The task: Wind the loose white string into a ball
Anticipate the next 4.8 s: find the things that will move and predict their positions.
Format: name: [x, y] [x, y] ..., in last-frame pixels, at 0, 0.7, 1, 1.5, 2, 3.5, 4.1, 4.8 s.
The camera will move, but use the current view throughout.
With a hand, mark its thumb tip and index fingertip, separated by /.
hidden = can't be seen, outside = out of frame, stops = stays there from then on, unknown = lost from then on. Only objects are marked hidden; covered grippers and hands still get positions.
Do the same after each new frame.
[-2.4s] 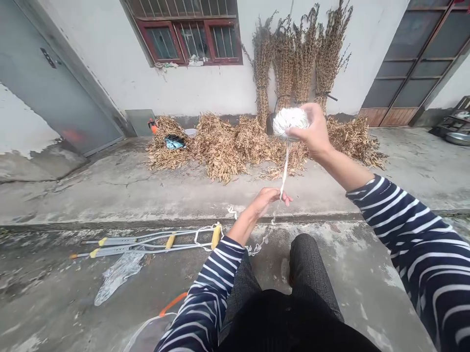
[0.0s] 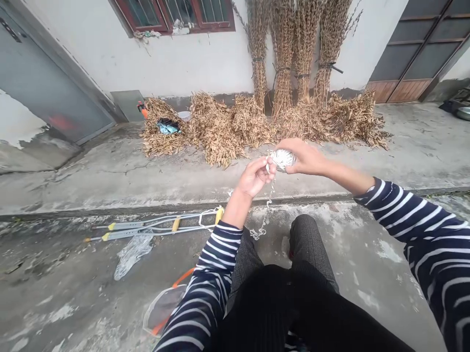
ball of white string: [283, 158] [315, 122] [315, 161] [277, 196] [276, 167] [279, 144] [288, 144] [291, 136]
left hand: [270, 161]/[270, 164] [271, 176]/[268, 181] [249, 151]/[250, 154] [244, 184]/[246, 185] [266, 166]/[270, 161] [262, 165]/[257, 153] [268, 148]/[270, 147] [274, 191]/[274, 194]
right hand: [286, 170]/[274, 155] [309, 139]/[305, 117] [326, 175]/[301, 164] [281, 198]/[269, 184] [274, 158]/[263, 162] [272, 129]/[262, 126] [290, 128]/[276, 130] [294, 121]/[282, 124]

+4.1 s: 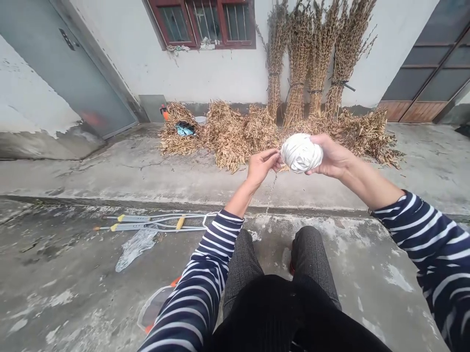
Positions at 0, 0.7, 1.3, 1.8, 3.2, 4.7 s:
ball of white string: [301, 154] [304, 147] [285, 152] [294, 167] [303, 141] [309, 202]
left hand: [281, 156]/[282, 155] [282, 198]/[281, 201] [278, 158]/[279, 150] [271, 152]/[276, 152] [273, 180]/[277, 190] [281, 201]/[278, 208]
right hand: [305, 139]/[290, 140] [308, 133]/[296, 135] [289, 139]/[281, 138] [299, 157]/[283, 157] [295, 157]/[295, 131] [305, 207]/[297, 201]

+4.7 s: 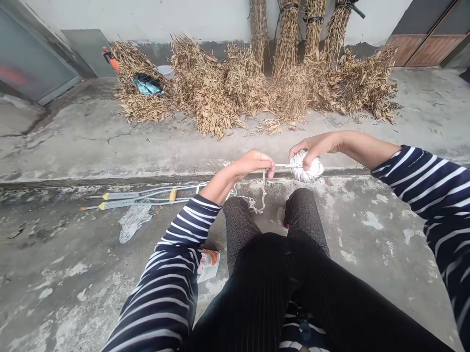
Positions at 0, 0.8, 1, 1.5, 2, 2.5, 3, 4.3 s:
ball of white string: [306, 166] [291, 168] [291, 161] [289, 161] [286, 165] [284, 149] [277, 166] [332, 105]
left hand: [275, 167]/[272, 175] [266, 155]/[252, 163] [265, 153]/[263, 155] [271, 164]/[274, 151] [268, 145]/[263, 156] [260, 143]/[251, 153] [267, 151]/[255, 155] [231, 131]/[231, 135]
right hand: [301, 173]/[292, 166] [296, 172]/[276, 160] [295, 162]/[278, 151] [291, 153]/[281, 148] [291, 165]/[277, 150] [283, 162]/[277, 141] [281, 172]/[266, 152] [322, 115]/[312, 101]

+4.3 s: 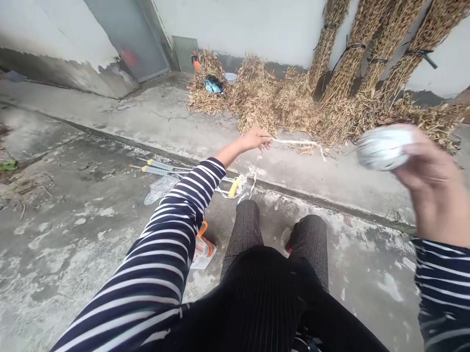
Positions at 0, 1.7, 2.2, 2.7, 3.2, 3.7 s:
ball of white string: [384, 149] hidden hidden [381, 161] [357, 162] [375, 155]
left hand: [271, 142]/[270, 146] [269, 133]/[269, 136] unknown

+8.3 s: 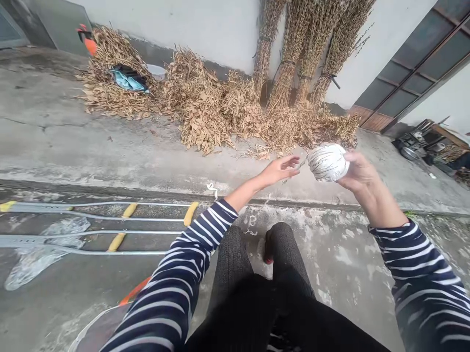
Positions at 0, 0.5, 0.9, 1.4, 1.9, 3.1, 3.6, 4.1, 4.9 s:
ball of white string: [328, 162] [316, 186] [304, 197] [311, 200] [309, 192] [302, 207] [299, 200] [303, 201] [307, 201]
left hand: [299, 173]/[300, 161] [233, 172]/[230, 179] [247, 186]/[247, 181] [292, 179]/[285, 187] [283, 196]/[282, 187] [262, 173]/[266, 178] [287, 213]/[286, 203] [276, 183]/[274, 188] [279, 189]/[280, 186]
right hand: [336, 158]/[320, 147] [326, 180]/[309, 167] [311, 200]/[299, 181] [312, 203]/[304, 188] [305, 196]/[306, 181] [303, 216]/[294, 197] [301, 201]/[298, 188] [301, 207]/[297, 191] [314, 204]/[303, 187]

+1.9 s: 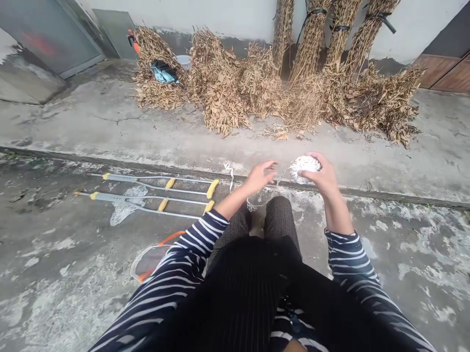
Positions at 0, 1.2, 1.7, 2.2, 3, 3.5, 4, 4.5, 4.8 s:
ball of white string: [305, 169] [288, 184] [290, 178] [295, 179] [295, 177] [291, 188] [291, 181] [308, 153] [331, 125]
left hand: [277, 174]/[279, 165] [251, 148]/[256, 152] [275, 190]/[279, 181] [261, 157]/[261, 163] [272, 165]/[276, 163] [277, 171]/[274, 177] [277, 173]/[276, 177] [279, 161]/[275, 165] [270, 156]/[268, 159]
right hand: [297, 173]/[304, 157] [286, 194]/[283, 173] [289, 178]/[292, 164] [290, 184]/[292, 168] [300, 182]/[294, 163] [298, 194]/[290, 170] [296, 192]/[294, 166] [314, 159]/[314, 136] [337, 132]/[340, 102]

